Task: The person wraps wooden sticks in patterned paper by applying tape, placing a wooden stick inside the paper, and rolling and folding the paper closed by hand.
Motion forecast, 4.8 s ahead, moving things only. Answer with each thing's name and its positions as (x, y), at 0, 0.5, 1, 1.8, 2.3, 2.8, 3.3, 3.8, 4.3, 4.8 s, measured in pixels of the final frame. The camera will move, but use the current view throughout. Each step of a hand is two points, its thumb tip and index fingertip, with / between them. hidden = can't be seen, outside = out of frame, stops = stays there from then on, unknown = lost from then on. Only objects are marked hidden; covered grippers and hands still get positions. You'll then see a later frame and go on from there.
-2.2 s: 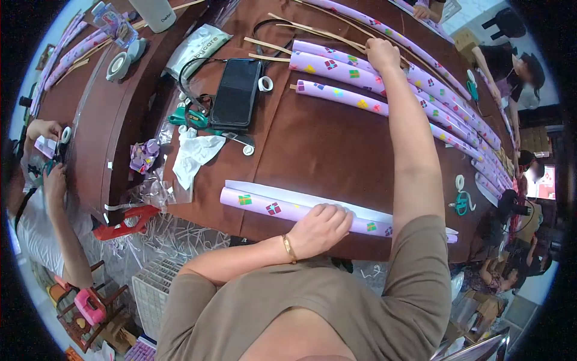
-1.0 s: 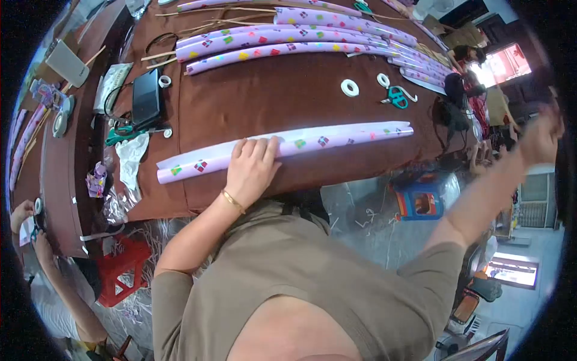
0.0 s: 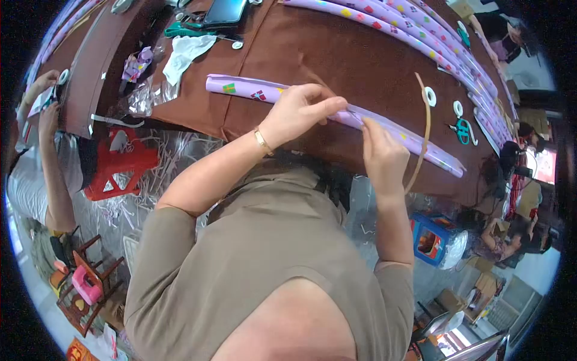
purple patterned wrapping paper: (353, 118) (353, 118) (353, 118) (353, 118) (353, 118) (322, 98) (316, 99) (311, 107) (309, 109) (306, 110)
flat wooden stick: (402, 188) (384, 178) (358, 157) (347, 153) (356, 148) (360, 130) (323, 113) (312, 113) (293, 109) (292, 110)
left hand: (341, 106)/(339, 104) (323, 82)/(330, 92) (328, 85)/(334, 95) (329, 92)/(329, 95) (285, 76)/(287, 76) (226, 78)/(220, 71) (230, 76)/(227, 69) (228, 94)/(220, 79) (237, 93)/(223, 82) (239, 94)/(225, 79)
right hand: (366, 129)/(366, 119) (382, 205)/(380, 194) (368, 145)/(371, 131) (344, 113)/(327, 125) (349, 120)/(342, 122) (344, 96)/(341, 96) (287, 67)/(283, 75) (269, 63)/(272, 73) (249, 63)/(254, 74) (243, 69)/(255, 76)

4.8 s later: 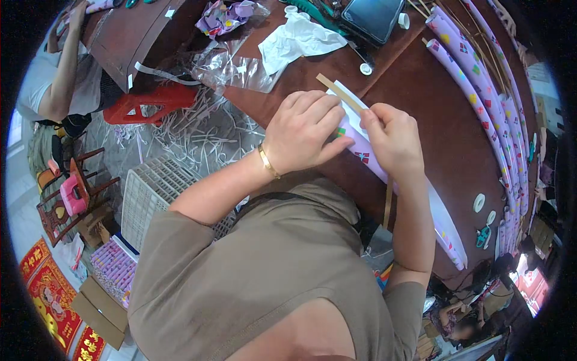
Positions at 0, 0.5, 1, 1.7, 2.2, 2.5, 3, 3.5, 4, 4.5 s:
purple patterned wrapping paper: (389, 175) (388, 176) (400, 184) (415, 189) (415, 189) (417, 189) (417, 197) (416, 197) (407, 194) (407, 194)
flat wooden stick: (389, 193) (390, 194) (397, 199) (418, 178) (415, 176) (414, 174) (422, 184) (422, 188) (420, 186) (418, 185)
left hand: (348, 140)/(341, 111) (348, 141)/(340, 112) (351, 138)/(342, 113) (347, 134)/(345, 111) (346, 134)/(345, 111) (349, 132)/(350, 110) (420, 224)/(436, 212) (419, 216)/(437, 206) stops
right hand: (365, 111)/(370, 122) (367, 112)/(373, 124) (383, 128)/(388, 133) (437, 198)/(439, 205) (435, 195)/(436, 200) (435, 193)/(437, 199) (434, 193)/(437, 196) (447, 222)/(447, 223) (458, 244)/(457, 247) (457, 239)/(459, 241)

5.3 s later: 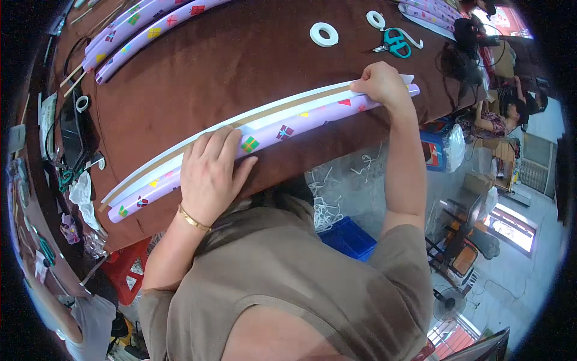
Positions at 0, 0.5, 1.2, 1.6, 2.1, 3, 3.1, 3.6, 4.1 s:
purple patterned wrapping paper: (250, 134) (257, 135) (259, 132) (257, 132) (263, 127) (251, 139) (245, 140) (222, 149) (220, 154)
flat wooden stick: (242, 121) (247, 125) (250, 124) (248, 124) (244, 124) (242, 125) (242, 125) (226, 122) (226, 126)
left hand: (247, 158)/(237, 132) (332, 139)/(337, 110) (330, 135)/(340, 103) (328, 135)/(339, 100) (328, 133)/(338, 101) (326, 132)/(334, 112) (322, 132)/(325, 115) (195, 176)/(181, 167) (178, 183)/(167, 171)
right hand: (355, 88)/(366, 86) (362, 90)/(373, 88) (410, 84)/(414, 84) (407, 82)/(412, 83) (394, 74)/(425, 51) (369, 105)/(366, 81) (347, 126)/(344, 101) (339, 127)/(339, 115) (340, 135)/(349, 123)

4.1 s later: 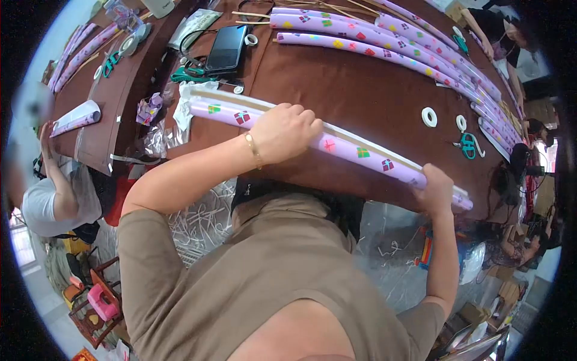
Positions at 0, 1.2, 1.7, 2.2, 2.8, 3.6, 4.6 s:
purple patterned wrapping paper: (343, 147) (345, 147) (338, 157) (334, 153) (335, 149) (353, 148) (411, 138)
left hand: (304, 145)/(308, 129) (312, 148)/(317, 132) (313, 166)/(312, 149) (315, 157)/(310, 141) (313, 151)/(305, 138) (309, 144)/(314, 129) (350, 144)/(348, 144)
right hand: (414, 184)/(425, 176) (413, 178)/(426, 166) (409, 180)/(417, 171) (413, 166)/(421, 146) (412, 156)/(417, 136) (414, 150)/(422, 130) (454, 159)/(463, 156)

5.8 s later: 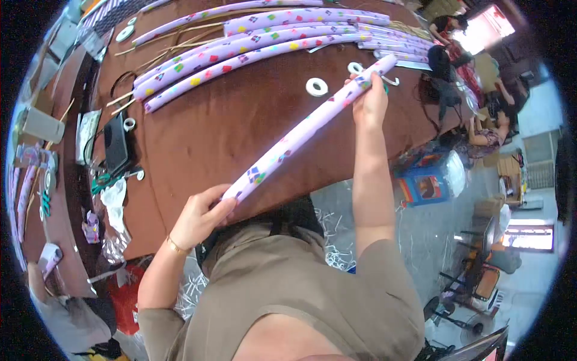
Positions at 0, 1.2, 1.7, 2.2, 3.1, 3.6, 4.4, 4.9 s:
purple patterned wrapping paper: (308, 128) (275, 135) (268, 148) (269, 150) (270, 152) (271, 156) (273, 158) (275, 164)
left hand: (234, 201)/(238, 194) (238, 178)/(244, 174) (247, 163)/(248, 168) (259, 165)/(260, 177) (261, 166)/(264, 178) (265, 167)/(267, 175) (269, 164)/(272, 176) (265, 187)/(269, 195)
right hand: (374, 72)/(363, 70) (267, 144)/(260, 132) (276, 137)/(270, 129) (276, 140)/(270, 131) (271, 144)/(266, 133) (267, 145)/(272, 123) (266, 146)/(272, 125) (282, 136)/(285, 117)

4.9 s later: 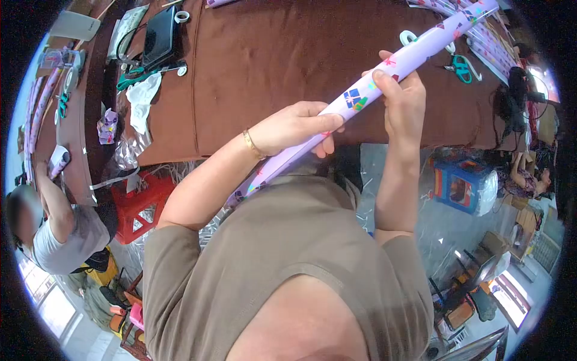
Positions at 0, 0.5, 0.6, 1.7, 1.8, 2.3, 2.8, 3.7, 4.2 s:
purple patterned wrapping paper: (358, 97) (371, 93) (376, 92) (375, 115) (376, 116) (377, 118) (378, 122) (390, 129) (387, 64)
left hand: (341, 118)/(339, 130) (335, 127)/(331, 140) (334, 132)/(330, 144) (310, 164)/(305, 173) (309, 166)/(304, 175) (307, 172)/(304, 178) (310, 183)/(305, 187) (270, 217)/(308, 163) (322, 124)/(329, 82)
right hand: (376, 70)/(381, 53) (391, 65)/(395, 50) (398, 65)/(399, 50) (441, 67)/(433, 59) (442, 69)/(435, 62) (445, 69)/(438, 62) (443, 71)/(435, 64) (459, 83)/(451, 76) (446, 47)/(423, 37)

